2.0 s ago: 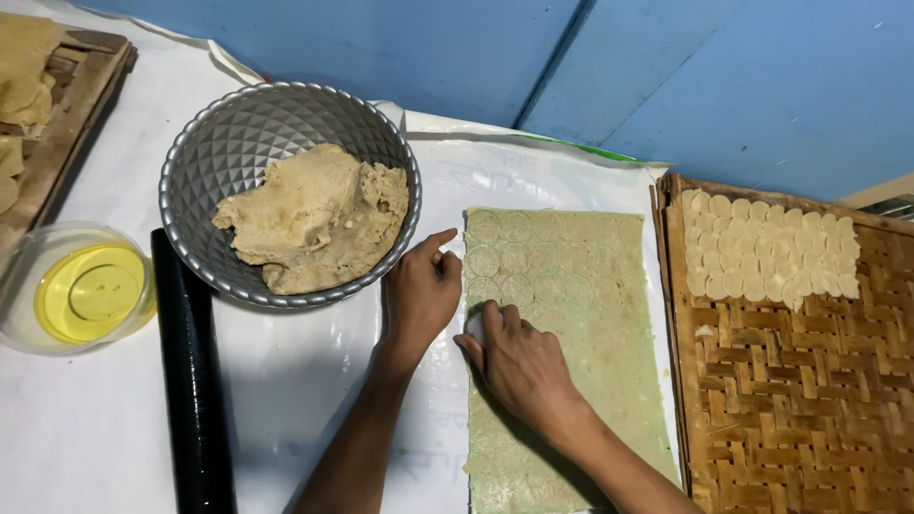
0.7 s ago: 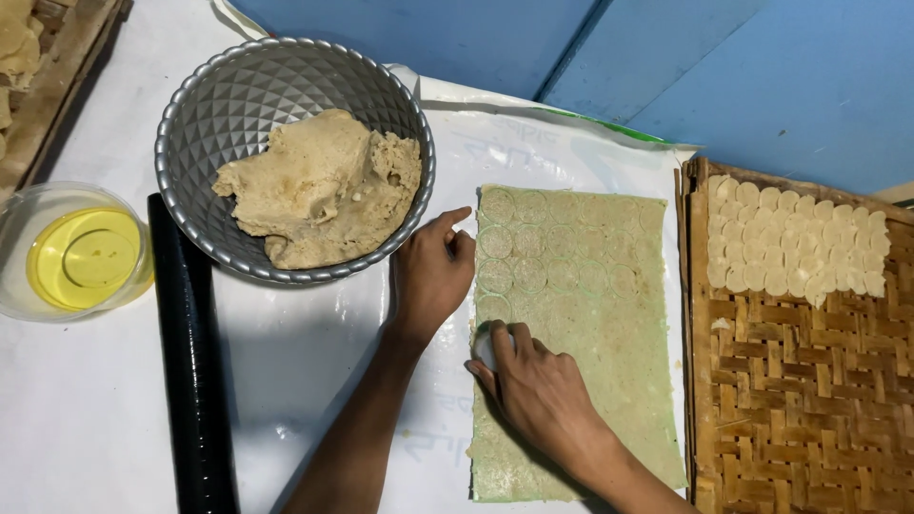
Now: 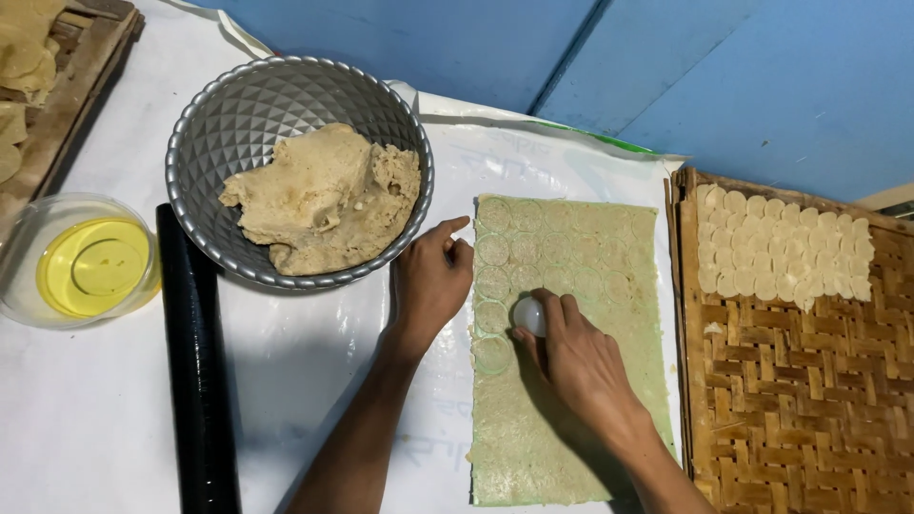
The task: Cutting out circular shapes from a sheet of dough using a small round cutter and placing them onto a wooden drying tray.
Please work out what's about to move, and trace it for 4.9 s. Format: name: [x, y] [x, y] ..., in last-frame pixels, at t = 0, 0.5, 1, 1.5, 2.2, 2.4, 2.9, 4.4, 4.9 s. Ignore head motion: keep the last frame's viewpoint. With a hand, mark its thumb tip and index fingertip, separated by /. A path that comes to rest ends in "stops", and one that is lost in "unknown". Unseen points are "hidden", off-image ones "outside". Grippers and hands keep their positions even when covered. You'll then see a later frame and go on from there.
small round white cutter: [528, 314] [518, 308] [525, 311] [564, 317] [553, 309] [553, 312] [612, 332] [637, 321] [625, 327]
right hand: [517, 329]/[539, 294] [501, 314]/[531, 302] [513, 325]/[525, 301] [557, 331]/[570, 300] [540, 319]/[562, 303] [543, 322]/[562, 303] [593, 345]/[611, 328] [631, 329]/[647, 314] [616, 336]/[632, 315]

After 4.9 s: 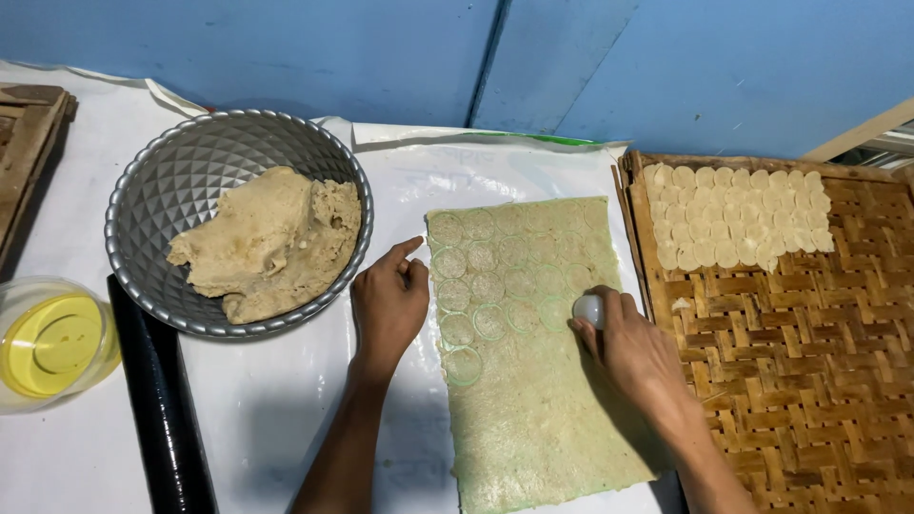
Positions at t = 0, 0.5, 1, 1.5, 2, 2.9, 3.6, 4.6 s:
small round white cutter: [588, 310] [582, 307] [585, 309] [628, 314] [614, 309] [498, 364] [487, 356] hidden
rolled dough sheet on green mat: [537, 350] [537, 350] [537, 350] [537, 350] [537, 350] [537, 350] [537, 350] [542, 328]
right hand: [580, 320]/[594, 297] [571, 306]/[593, 307] [577, 320]/[588, 304] [623, 330]/[636, 304] [608, 319]/[623, 309] [484, 379]/[501, 337] [474, 366]/[500, 345] [534, 507]/[519, 476]

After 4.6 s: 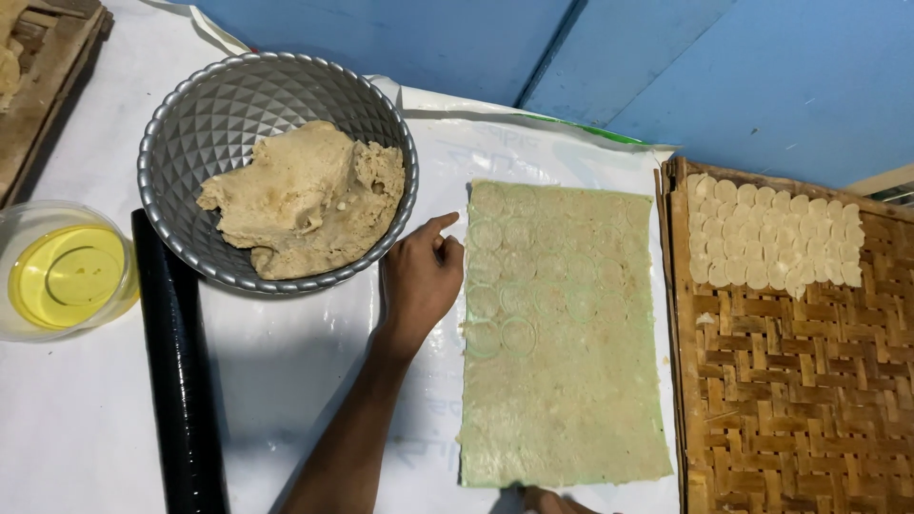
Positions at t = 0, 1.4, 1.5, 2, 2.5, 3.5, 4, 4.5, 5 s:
small round white cutter: hidden [550, 310] [552, 307] [604, 322] [588, 320] [632, 343] [622, 330] [617, 335] [659, 342]
right hand: [531, 502]/[520, 470] [536, 322]/[559, 302] [535, 317]/[560, 302] [592, 334]/[613, 311] [580, 329]/[597, 312] [620, 353]/[644, 331] [612, 327]/[632, 337] [606, 345]/[618, 329] [649, 357]/[667, 335]

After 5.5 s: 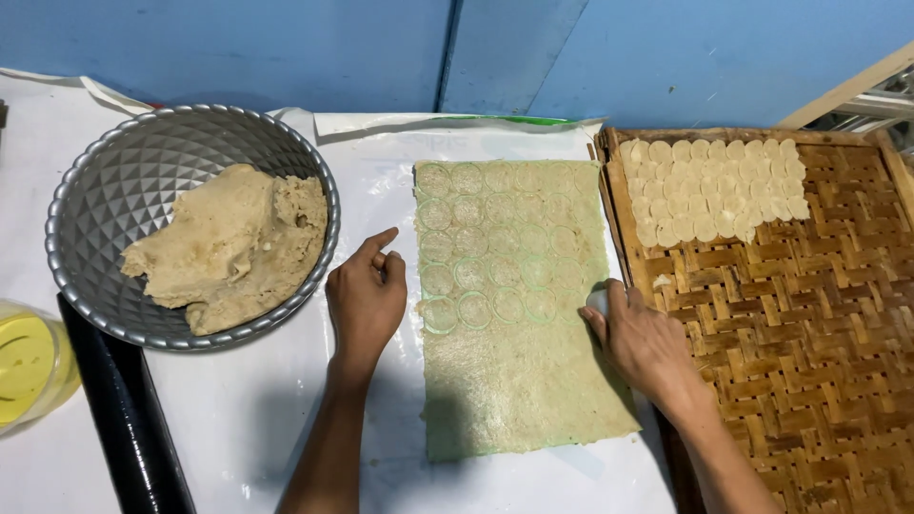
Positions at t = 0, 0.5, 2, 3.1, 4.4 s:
small round white cutter: [598, 301] [619, 305] [432, 343] [520, 462] [436, 349]
rolled dough sheet on green mat: [518, 301] [518, 301] [518, 301] [527, 268] [514, 260]
right hand: [594, 308]/[611, 297] [606, 308]/[624, 299] [415, 353]/[456, 320] [506, 481]/[529, 423] [424, 362]/[458, 322]

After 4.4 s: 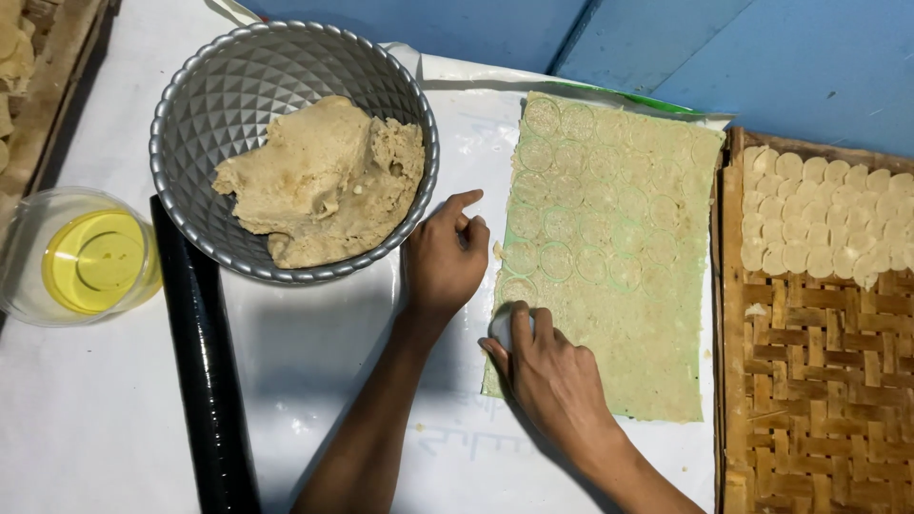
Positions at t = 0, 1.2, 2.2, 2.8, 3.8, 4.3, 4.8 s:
small round white cutter: [501, 328] [547, 285] [557, 327] [541, 326] [591, 294] [586, 292] [613, 308]
right hand: [487, 338]/[529, 306] [529, 286]/[567, 285] [542, 336]/[569, 306] [528, 338]/[557, 308] [579, 299]/[608, 280] [574, 302]/[598, 284] [605, 315]/[629, 298]

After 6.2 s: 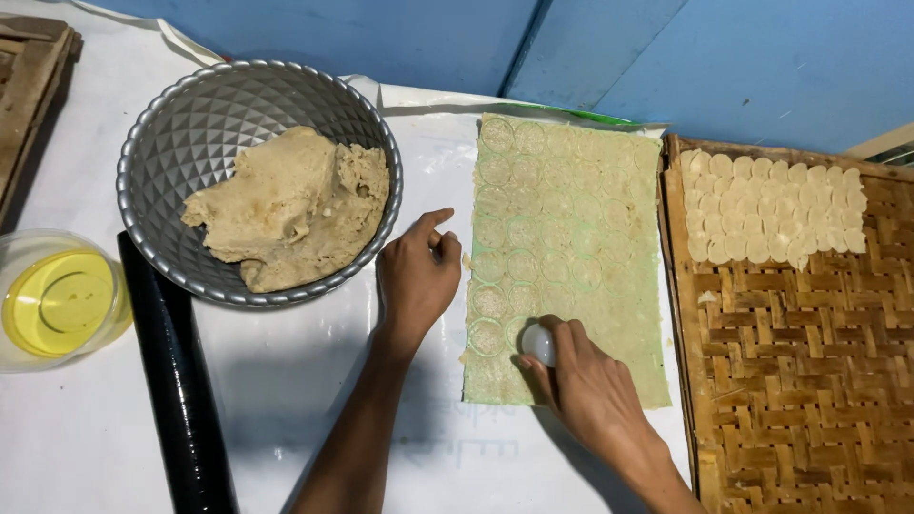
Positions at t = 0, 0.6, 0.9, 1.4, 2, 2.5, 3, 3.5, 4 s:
small round white cutter: [537, 343] [515, 332] [519, 333] [597, 314] [589, 312] [642, 314] [625, 319] [619, 318] [666, 340]
right hand: [525, 354]/[549, 321] [503, 337]/[535, 315] [503, 341]/[529, 313] [586, 325]/[606, 299] [579, 321]/[598, 305] [636, 323]/[650, 306] [615, 327]/[632, 311] [607, 324]/[626, 313] [658, 348]/[682, 322]

